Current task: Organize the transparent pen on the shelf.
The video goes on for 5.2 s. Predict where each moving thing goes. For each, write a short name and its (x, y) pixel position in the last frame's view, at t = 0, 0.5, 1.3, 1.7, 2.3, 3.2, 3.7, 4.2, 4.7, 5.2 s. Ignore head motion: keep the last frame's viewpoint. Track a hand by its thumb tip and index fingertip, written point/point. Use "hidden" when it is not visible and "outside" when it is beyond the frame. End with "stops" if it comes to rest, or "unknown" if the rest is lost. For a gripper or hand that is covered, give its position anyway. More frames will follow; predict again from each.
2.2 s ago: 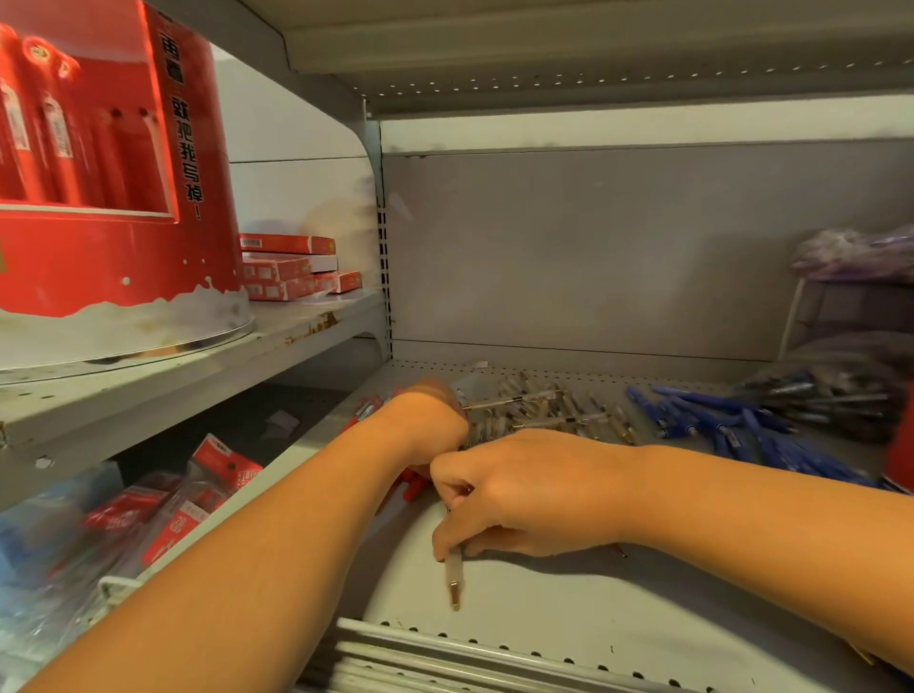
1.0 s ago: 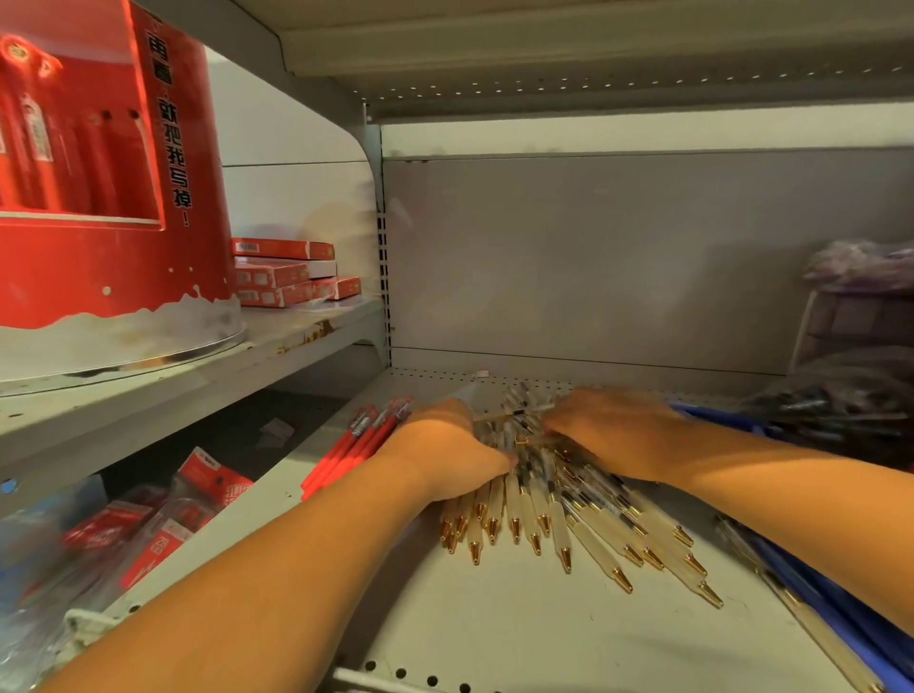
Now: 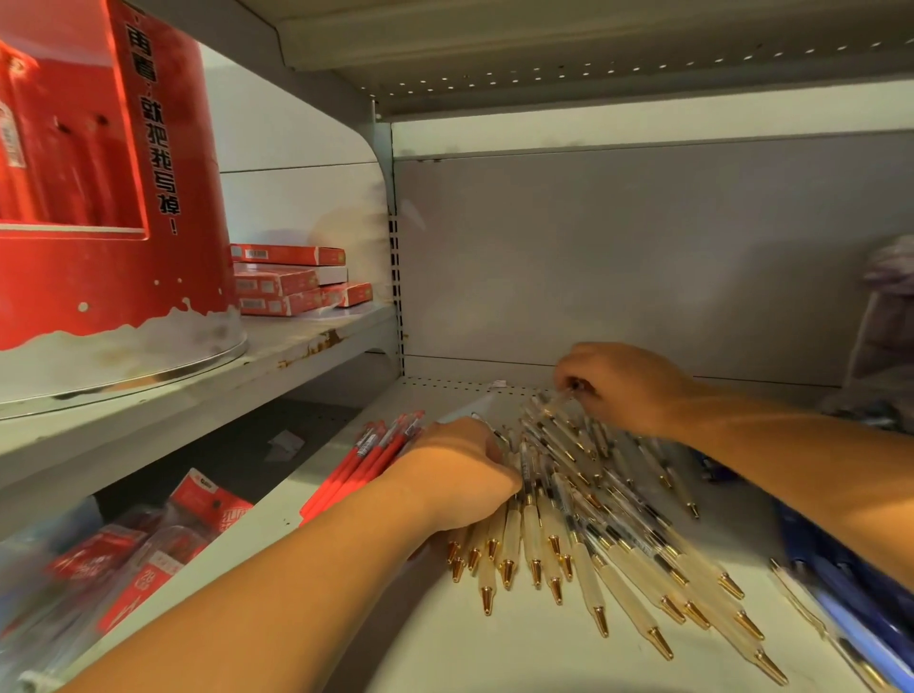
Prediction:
bunch of transparent gold-tipped pens: (550, 522) (554, 518) (545, 532) (547, 532) (549, 525) (604, 533) (589, 476) (581, 474) (558, 535) (558, 535)
few transparent gold-tipped pens: (588, 429) (599, 432) (565, 435) (576, 395) (622, 513) hidden hidden hidden hidden hidden
left hand: (514, 471)/(499, 475) (520, 471)/(502, 479) (523, 476)/(506, 469) (523, 477)/(509, 478) (532, 479)/(519, 479) (688, 658)/(700, 497) (721, 646)/(681, 548) (745, 692)/(715, 536) (634, 485)/(610, 433) (507, 440)/(493, 421)
right hand: (574, 395)/(561, 396) (589, 424)/(570, 405) (515, 433)/(525, 436) (543, 380)/(554, 381) (564, 464)/(565, 469) (639, 510)/(626, 490) (761, 646)/(668, 541) (691, 661)/(657, 520) (638, 453)/(661, 460) (599, 407)/(604, 420)

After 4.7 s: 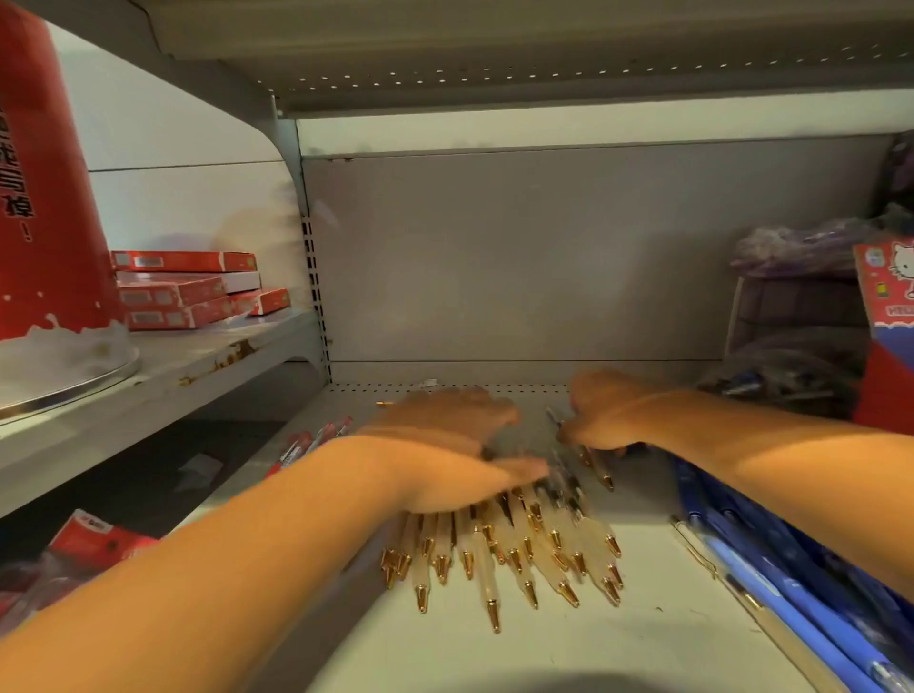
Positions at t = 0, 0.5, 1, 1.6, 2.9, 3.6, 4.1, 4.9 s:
bunch of transparent gold-tipped pens: (503, 526) (503, 526) (503, 526) (503, 526) (492, 518) stops
transparent gold-tipped pen: (425, 401) (425, 401) (411, 396) (444, 386) hidden hidden hidden hidden
pair of transparent gold-tipped pens: hidden hidden hidden hidden hidden (425, 402) (473, 363) hidden
left hand: (551, 465)/(530, 419) (435, 437)/(422, 421) (399, 418)/(396, 403) (459, 424)/(437, 445) (417, 458)/(415, 482) (414, 454)/(420, 475) (440, 432)/(436, 439) (477, 460)/(448, 461)
right hand: (559, 435)/(579, 439) (523, 397)/(528, 408) (444, 404)/(444, 407) (454, 410)/(449, 401) (412, 412)/(446, 412) (438, 420)/(432, 426) (463, 336)/(461, 347) (459, 409)/(469, 414)

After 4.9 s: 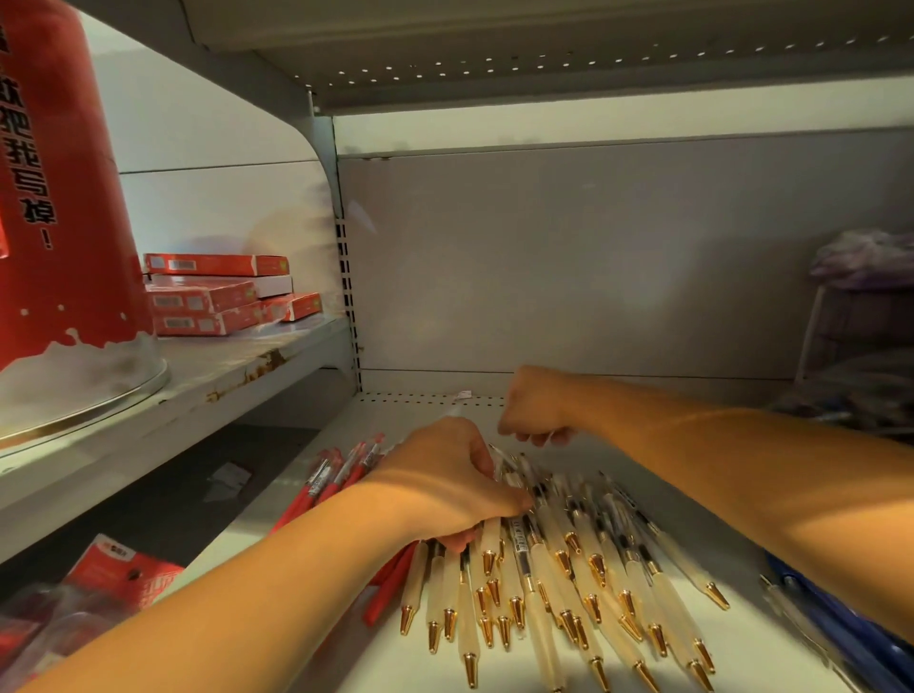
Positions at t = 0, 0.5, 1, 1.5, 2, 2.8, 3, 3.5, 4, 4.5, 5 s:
bunch of transparent gold-tipped pens: (531, 557) (533, 565) (549, 571) (575, 561) (565, 567) (526, 550) (527, 547) (524, 554) (541, 553) (545, 553) (558, 544)
transparent gold-tipped pen: hidden (509, 398) (570, 480) hidden hidden hidden hidden hidden hidden hidden hidden
left hand: (527, 496)/(493, 492) (529, 495)/(495, 490) (608, 546)/(578, 473) outside/(664, 573) outside/(638, 561) (615, 455)/(579, 447) (614, 469)/(574, 462) (608, 488)/(567, 486) (622, 468)/(619, 470) (627, 476)/(610, 483) (655, 474)/(643, 459)
right hand: (501, 429)/(511, 435) (502, 346)/(504, 355) (546, 454)/(556, 450) (650, 550)/(647, 554) outside/(616, 563) outside/(603, 521) outside/(612, 495) (606, 682)/(600, 494) outside/(601, 524) (600, 665)/(625, 537) unknown

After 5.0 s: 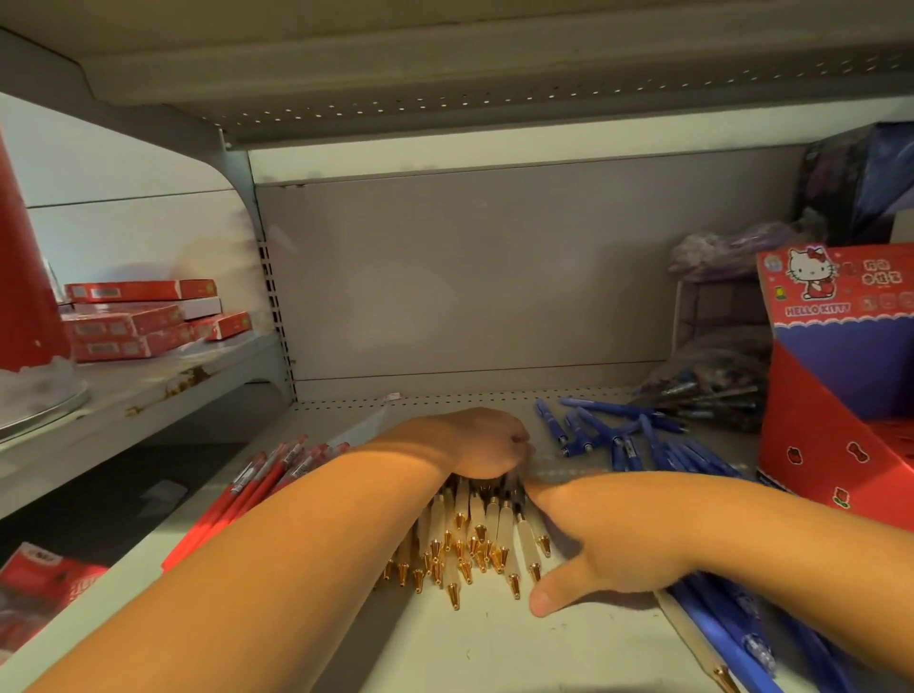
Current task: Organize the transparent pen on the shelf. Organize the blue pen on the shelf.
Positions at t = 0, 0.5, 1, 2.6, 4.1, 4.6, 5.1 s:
bunch of transparent gold-tipped pens: (468, 517) (461, 522) (412, 529) (384, 516) hidden (424, 487) (424, 487)
bunch of red pens: (254, 493) (254, 493) (254, 493) (255, 514) hidden (286, 511) (286, 511)
left hand: (532, 445)/(531, 435) (527, 449)/(525, 459) (425, 517)/(442, 453) (236, 474)/(232, 511) unknown

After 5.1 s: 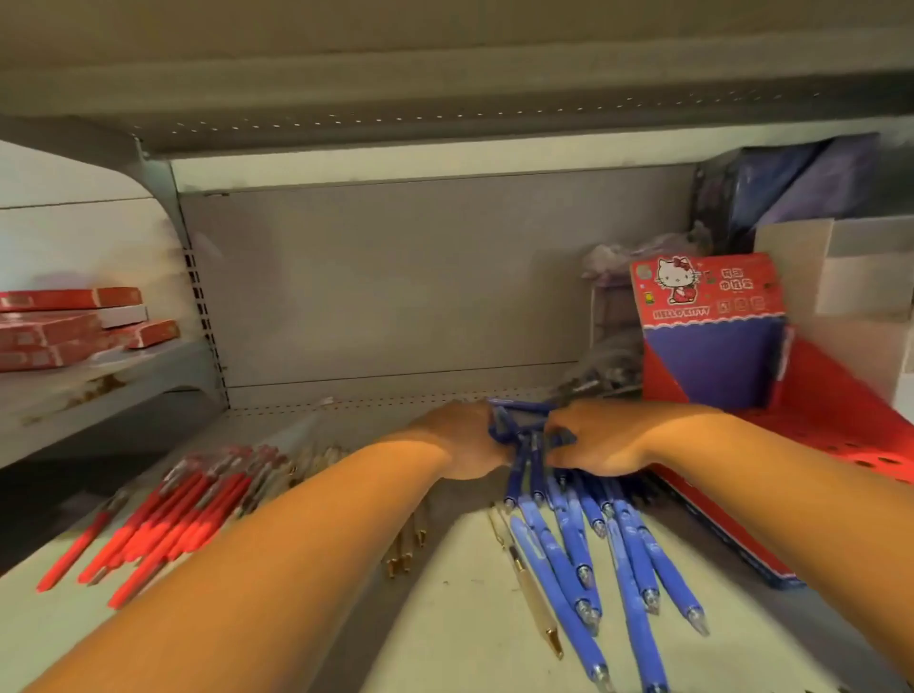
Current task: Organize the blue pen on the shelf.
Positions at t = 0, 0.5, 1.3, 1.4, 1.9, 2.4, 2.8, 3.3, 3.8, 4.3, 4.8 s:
small bunch of blue pens: (503, 426) (502, 487) (453, 489) (447, 494) (442, 522) (451, 517) (477, 516) (489, 525) (486, 524) (490, 540) (499, 550)
blue click pen: hidden hidden (513, 471) (513, 471) (507, 463) (449, 494) hidden hidden hidden hidden hidden
blue click pen: hidden hidden (514, 439) (514, 439) (514, 439) (514, 439) (514, 439) (504, 451) (478, 515) hidden hidden
blue click pen: (526, 407) (526, 407) (526, 407) (526, 407) (526, 407) (526, 407) (526, 407) (526, 407) (526, 407) (504, 407) (501, 416)
left hand: (520, 444)/(498, 451) (542, 424)/(523, 429) (480, 470)/(476, 461) (472, 478)/(469, 466) (486, 505)/(471, 492) (442, 434)/(430, 467) (449, 471)/(442, 465) (472, 491)/(450, 487) (446, 450)/(436, 465) (464, 480)/(456, 469) (481, 490)/(471, 486)
right hand: (542, 456)/(560, 454) (546, 469)/(547, 458) (561, 454)/(569, 469) (563, 453)/(568, 461) (506, 461)/(500, 456) (427, 481)/(427, 483) (509, 420)/(533, 430) (487, 434)/(492, 415) (453, 473)/(463, 474) (502, 416)/(522, 413) (504, 416)/(524, 424)

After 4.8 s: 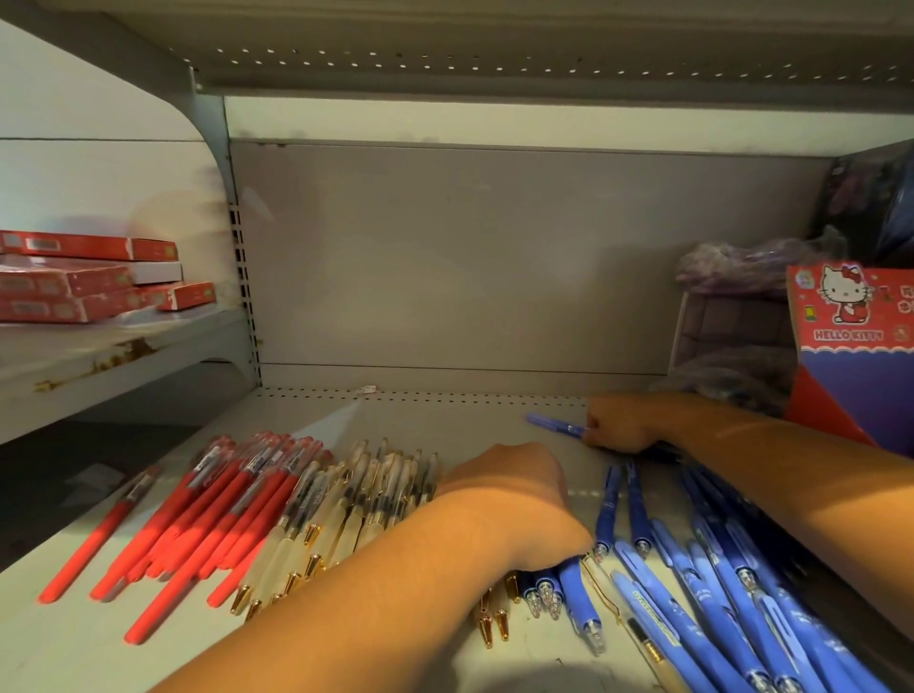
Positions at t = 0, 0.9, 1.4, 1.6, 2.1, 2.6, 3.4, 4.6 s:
transparent gold-tipped pen: (640, 636) (640, 636) (640, 636) (640, 636) (640, 636) (641, 603) (690, 520) (634, 542)
small bunch of blue pens: (557, 583) (554, 561) (554, 577) (582, 593) (591, 580) (568, 584) (567, 575) (540, 563)
large bunch of blue pens: (735, 600) (735, 600) (735, 600) (735, 600) (763, 676) (753, 652) (811, 600) (623, 567)
blue click pen: (568, 429) (601, 518) hidden hidden hidden hidden hidden hidden
left hand: (581, 530)/(564, 522) (565, 493)/(527, 506) (617, 503)/(574, 467) (637, 544)/(635, 514) (635, 533)/(622, 541) (609, 507)/(609, 516) (601, 514)/(596, 522) (576, 493)/(577, 511)
right hand: (578, 431)/(604, 444) (580, 500)/(575, 498) (647, 471)/(646, 498) (624, 482)/(607, 504) (674, 654)/(746, 548) (693, 680)/(692, 561) (752, 597)/(738, 522) (601, 493)/(621, 493)

